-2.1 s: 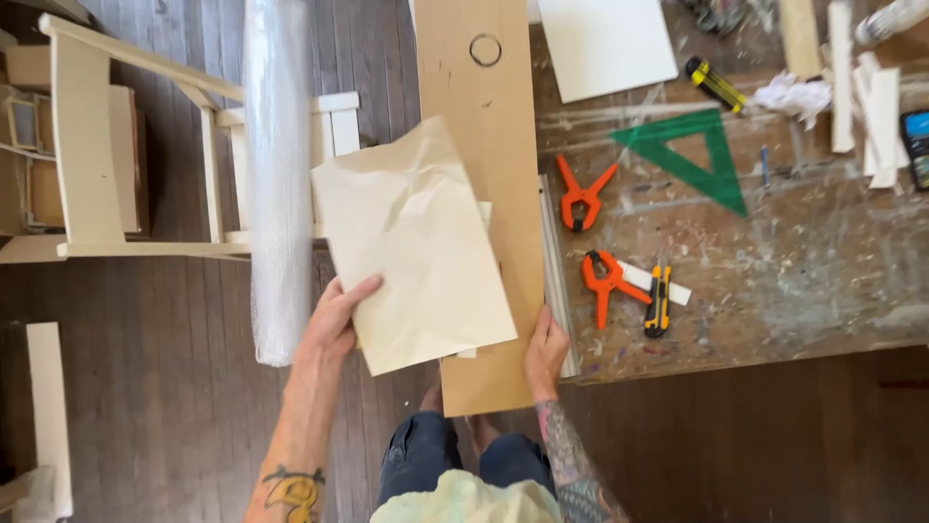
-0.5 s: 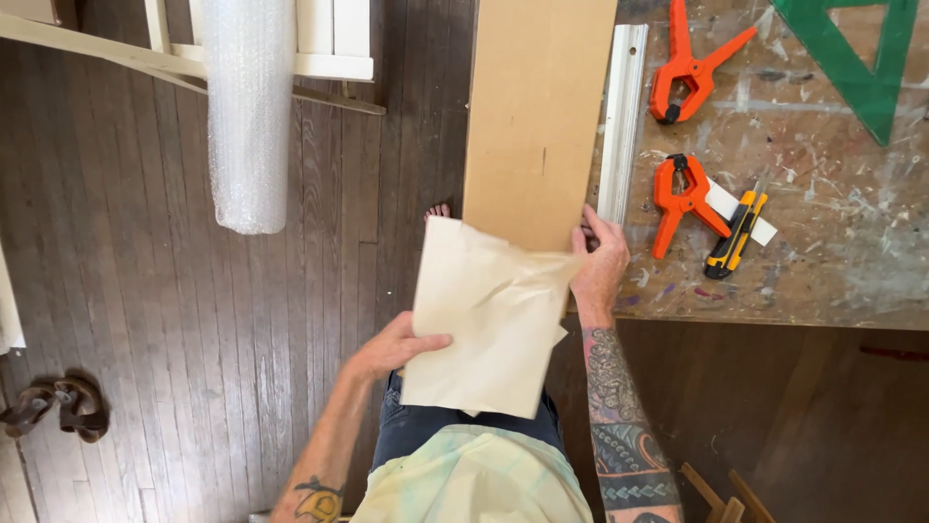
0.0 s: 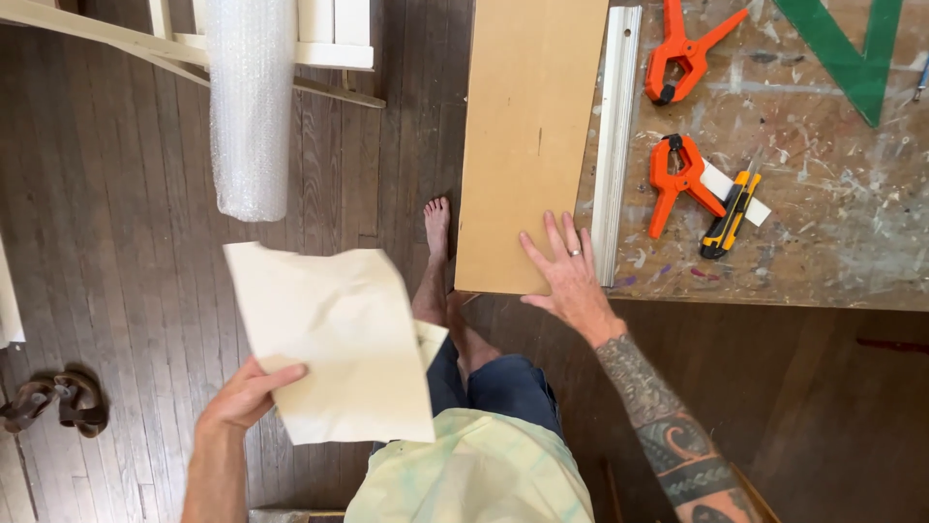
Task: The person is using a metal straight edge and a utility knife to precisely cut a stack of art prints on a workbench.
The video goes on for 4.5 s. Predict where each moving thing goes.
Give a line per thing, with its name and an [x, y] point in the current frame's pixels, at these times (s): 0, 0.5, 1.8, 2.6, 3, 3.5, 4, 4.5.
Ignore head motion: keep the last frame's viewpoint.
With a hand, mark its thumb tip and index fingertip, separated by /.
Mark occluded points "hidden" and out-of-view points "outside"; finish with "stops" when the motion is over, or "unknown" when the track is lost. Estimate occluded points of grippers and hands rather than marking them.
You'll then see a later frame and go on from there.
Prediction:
crumpled cream paper sheet: [337, 343] [375, 340] [445, 159] [469, 165] [455, 159] stops
white-bordered art prints: [433, 340] [468, 343] [536, 166] [541, 175] [538, 167] [535, 171] [535, 185] [535, 185]
long tan MDF board: [533, 116] [524, 106] [536, 70] stops
left hand: [305, 373]/[310, 335] [342, 365]/[351, 337] [432, 194]/[428, 184] [434, 169]/[384, 128] [507, 224]/[529, 141] [504, 229]/[528, 142] [507, 229]/[526, 143] [503, 231]/[519, 131]
right hand: [519, 301]/[521, 233] [533, 302]/[521, 251] [540, 205]/[555, 179] [520, 213]/[541, 183] [518, 211]/[533, 182] [515, 222]/[533, 190] [588, 244]/[634, 220] [595, 248]/[609, 235]

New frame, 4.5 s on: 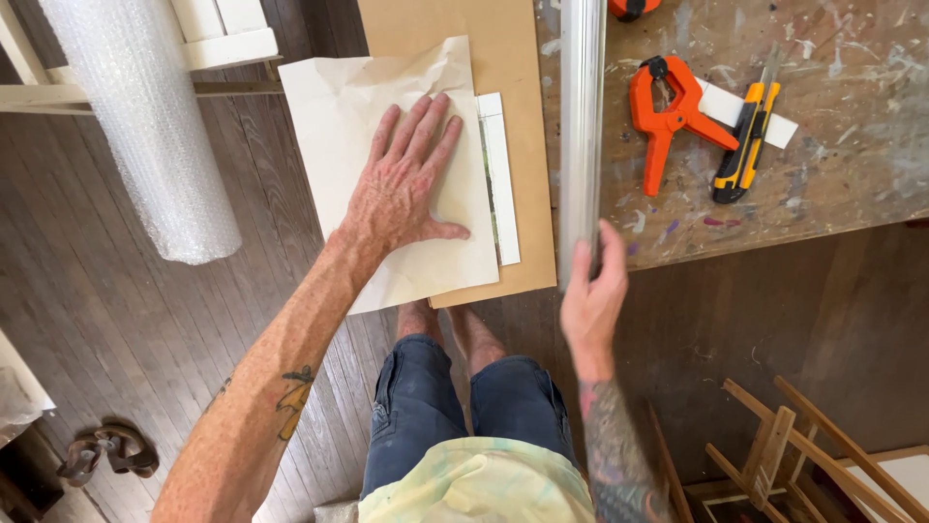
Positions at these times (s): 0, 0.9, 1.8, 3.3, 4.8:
metal straight edge: [582, 123] [465, 150] [465, 149] [474, 152] [477, 151]
left hand: [470, 242]/[459, 117] [455, 236]/[464, 115] [469, 241]/[464, 125] [488, 257]/[462, 139] [475, 267]/[466, 140]
right hand: [584, 244]/[600, 219] [493, 268]/[502, 237] [491, 259]/[501, 238] [497, 258]/[512, 235] [500, 273]/[509, 263]

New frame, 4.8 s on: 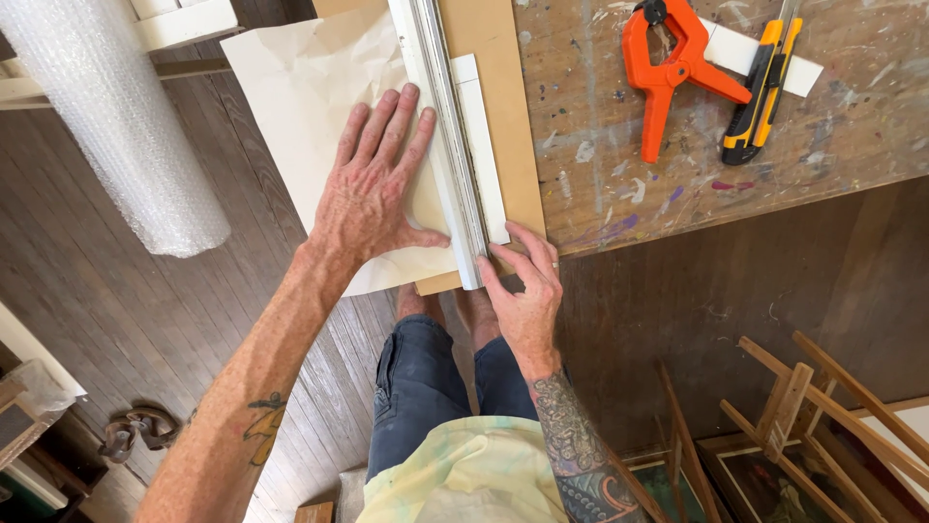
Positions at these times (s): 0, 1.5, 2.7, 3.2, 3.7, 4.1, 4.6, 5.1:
crumpled cream paper sheet: [343, 151] [342, 151] [339, 153] [361, 157] [342, 165] [316, 163] [314, 169] [312, 170]
white-bordered art prints: [480, 148] [480, 148] [480, 148] [477, 140] [453, 148] [434, 151] stops
long tan MDF board: [482, 32] [482, 32] [482, 32] [479, 27] [470, 55] [459, 72] stops
metal straight edge: [443, 125] [441, 126] [437, 123] [437, 118] [412, 129] [389, 130] [381, 136] [381, 136]
left hand: [455, 252]/[432, 112] [465, 247]/[426, 110] [462, 230]/[426, 106] [331, 212]/[343, 197] [308, 226]/[322, 212] [282, 227]/[298, 210] [283, 235]/[298, 219] [282, 236]/[293, 213]
right hand: [481, 257]/[490, 246] [482, 260]/[501, 231] [467, 204]/[468, 176] [467, 205]/[493, 153] [444, 212]/[469, 159] [421, 215]/[444, 163] [417, 218]/[437, 166] [416, 219]/[437, 167]

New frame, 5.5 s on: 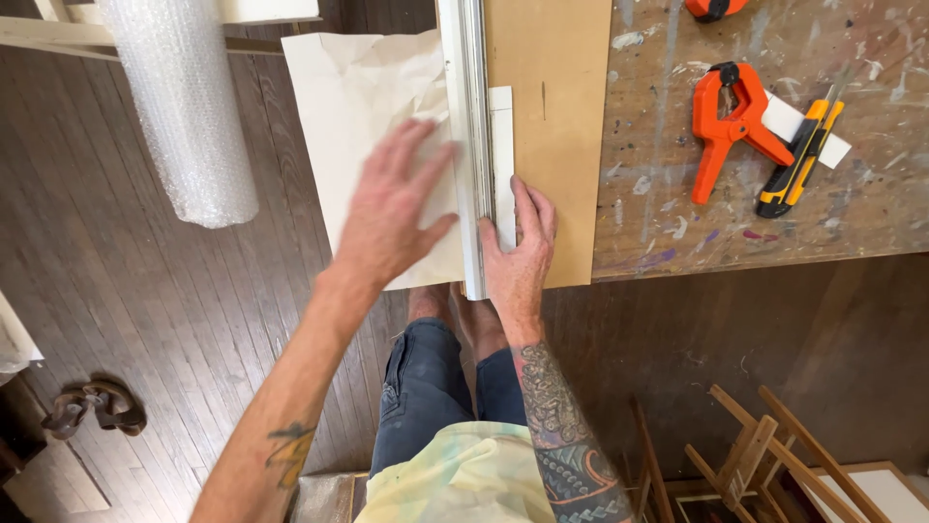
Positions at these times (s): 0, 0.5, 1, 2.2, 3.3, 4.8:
crumpled cream paper sheet: [374, 151] [385, 155] [396, 160] stops
metal straight edge: [467, 139] [472, 137] [474, 144] [473, 144] [481, 162] [479, 154]
left hand: [455, 218]/[460, 146] [478, 242]/[487, 136] [487, 303]/[461, 287] [494, 320]/[449, 281] [487, 266]/[486, 148] [488, 267]/[484, 148]
right hand: [485, 222]/[516, 176] [483, 221]/[505, 181] [486, 226]/[577, 181] [481, 223]/[584, 185] [498, 302]/[507, 278] [496, 293]/[502, 275]

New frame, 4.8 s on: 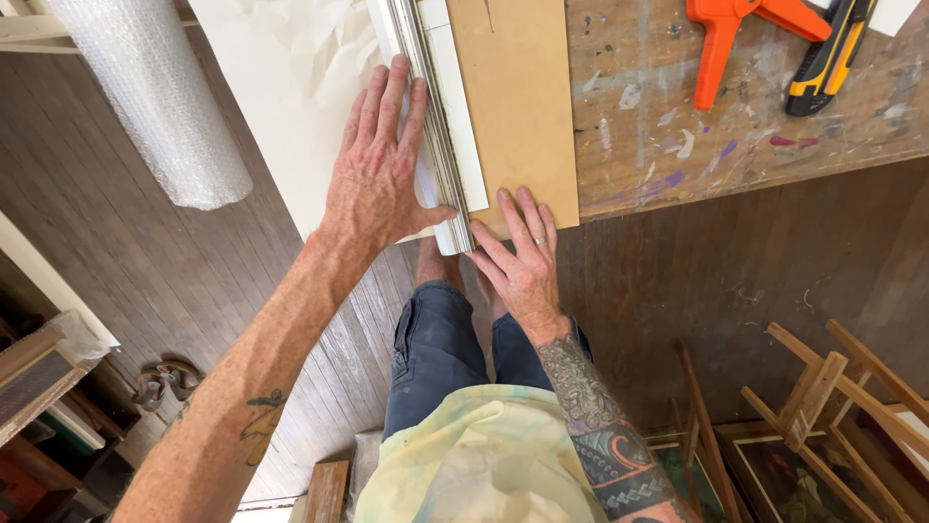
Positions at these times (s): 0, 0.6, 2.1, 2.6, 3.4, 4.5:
metal straight edge: [424, 90] [422, 85] [415, 78] [397, 46] [392, 54] [408, 62]
orange spring clamp: [726, 17] [726, 17] [726, 17] outside [372, 442] [415, 259]
right hand: [470, 247]/[471, 225] [471, 247]/[471, 225] [471, 245]/[471, 226] [686, 66]/outside [350, 434]/[341, 438] [377, 245]/[392, 244]

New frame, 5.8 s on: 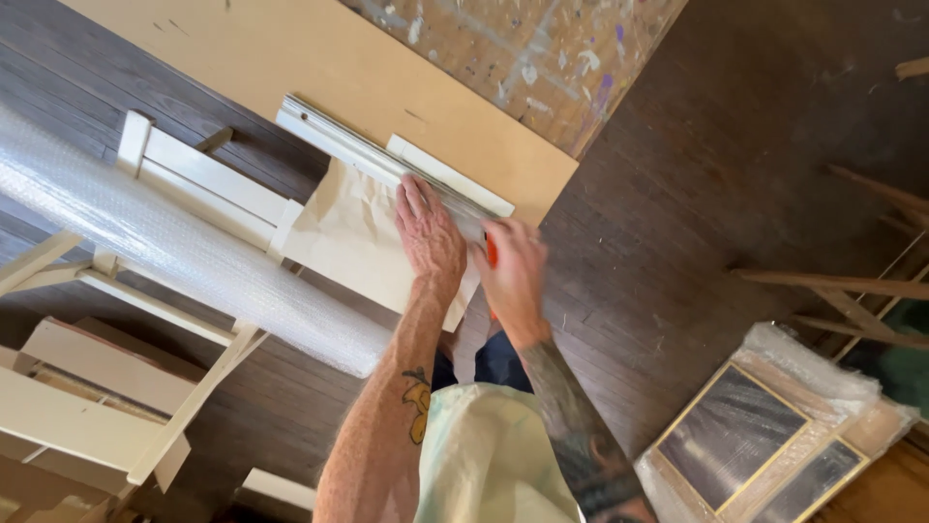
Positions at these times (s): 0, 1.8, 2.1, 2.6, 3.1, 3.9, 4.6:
orange spring clamp: hidden outside [202, 84] [262, 365] [225, 308] [322, 204] [362, 206]
left hand: [454, 221]/[419, 183] outside [232, 83]/[236, 107] [263, 398]/[268, 392] [225, 324]/[223, 320] [308, 227]/[294, 215] [340, 222]/[328, 210]
right hand: [475, 250]/[481, 227] [453, 223]/[472, 200] [452, 223]/[472, 205] [452, 226]/[474, 213] stops

